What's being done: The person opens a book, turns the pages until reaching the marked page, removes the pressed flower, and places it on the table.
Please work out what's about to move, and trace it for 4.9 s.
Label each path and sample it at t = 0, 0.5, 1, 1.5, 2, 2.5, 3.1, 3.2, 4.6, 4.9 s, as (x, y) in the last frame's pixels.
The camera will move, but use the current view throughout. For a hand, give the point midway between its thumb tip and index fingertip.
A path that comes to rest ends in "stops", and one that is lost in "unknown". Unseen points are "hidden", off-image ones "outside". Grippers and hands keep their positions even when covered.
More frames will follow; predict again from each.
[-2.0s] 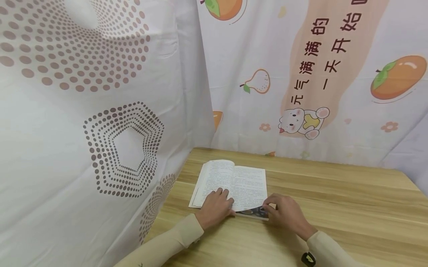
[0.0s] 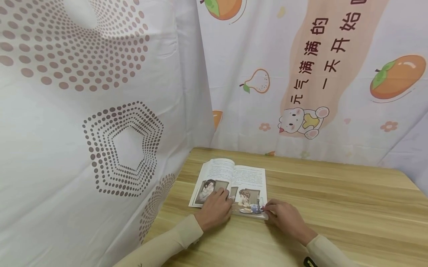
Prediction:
right hand: (264, 214) (264, 213) (262, 207) (267, 203) (262, 217) (265, 220) (265, 217) (265, 216) (265, 203) (265, 207)

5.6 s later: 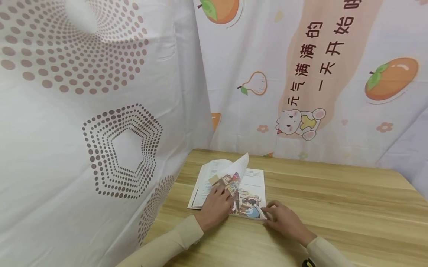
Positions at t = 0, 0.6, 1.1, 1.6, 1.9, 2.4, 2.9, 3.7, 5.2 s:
left hand: (230, 203) (228, 208) (232, 214) (232, 211) (232, 211) (232, 203) (228, 200) (230, 209) (232, 195)
right hand: (263, 218) (263, 219) (264, 215) (262, 212) (262, 210) (263, 201) (259, 217) (262, 213) (261, 208)

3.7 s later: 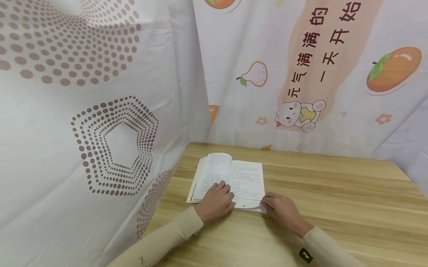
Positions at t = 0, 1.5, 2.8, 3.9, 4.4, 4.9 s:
left hand: (230, 203) (231, 190) (227, 197) (232, 208) (231, 203) (230, 180)
right hand: (262, 208) (261, 202) (261, 212) (263, 207) (262, 198) (261, 204)

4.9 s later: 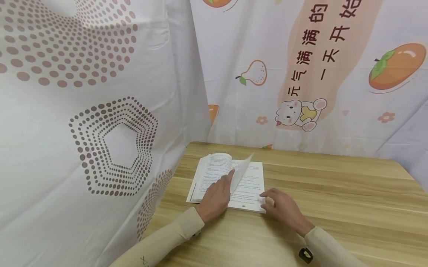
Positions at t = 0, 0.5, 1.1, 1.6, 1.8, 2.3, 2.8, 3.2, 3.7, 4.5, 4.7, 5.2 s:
left hand: (229, 180) (229, 194) (229, 205) (230, 205) (230, 200) (232, 185) (226, 198) (225, 194) stops
right hand: (261, 203) (260, 211) (260, 208) (260, 202) (262, 198) (260, 206) (260, 205) (260, 203) (256, 197) (252, 190) stops

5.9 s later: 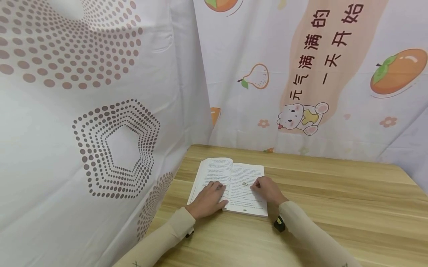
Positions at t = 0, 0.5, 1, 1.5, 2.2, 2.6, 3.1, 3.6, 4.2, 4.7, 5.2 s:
small pressed flower: (246, 184) (249, 184) (250, 184) (254, 184) (265, 184) (273, 184) (283, 186) (292, 187) (296, 193) stops
right hand: (253, 190) (255, 191) (257, 190) (261, 191) (273, 191) (278, 191) (287, 193) (298, 196) (304, 202) (303, 201) (282, 204)

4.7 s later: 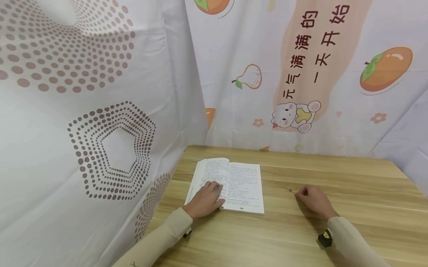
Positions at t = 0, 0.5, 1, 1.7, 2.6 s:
illustrated paperback book: (227, 186) (227, 186) (226, 185) (229, 184) (242, 184)
left hand: (222, 195) (216, 198) (210, 197) (212, 192) (244, 202)
right hand: (298, 198) (278, 201) (259, 214) (259, 213) (259, 209)

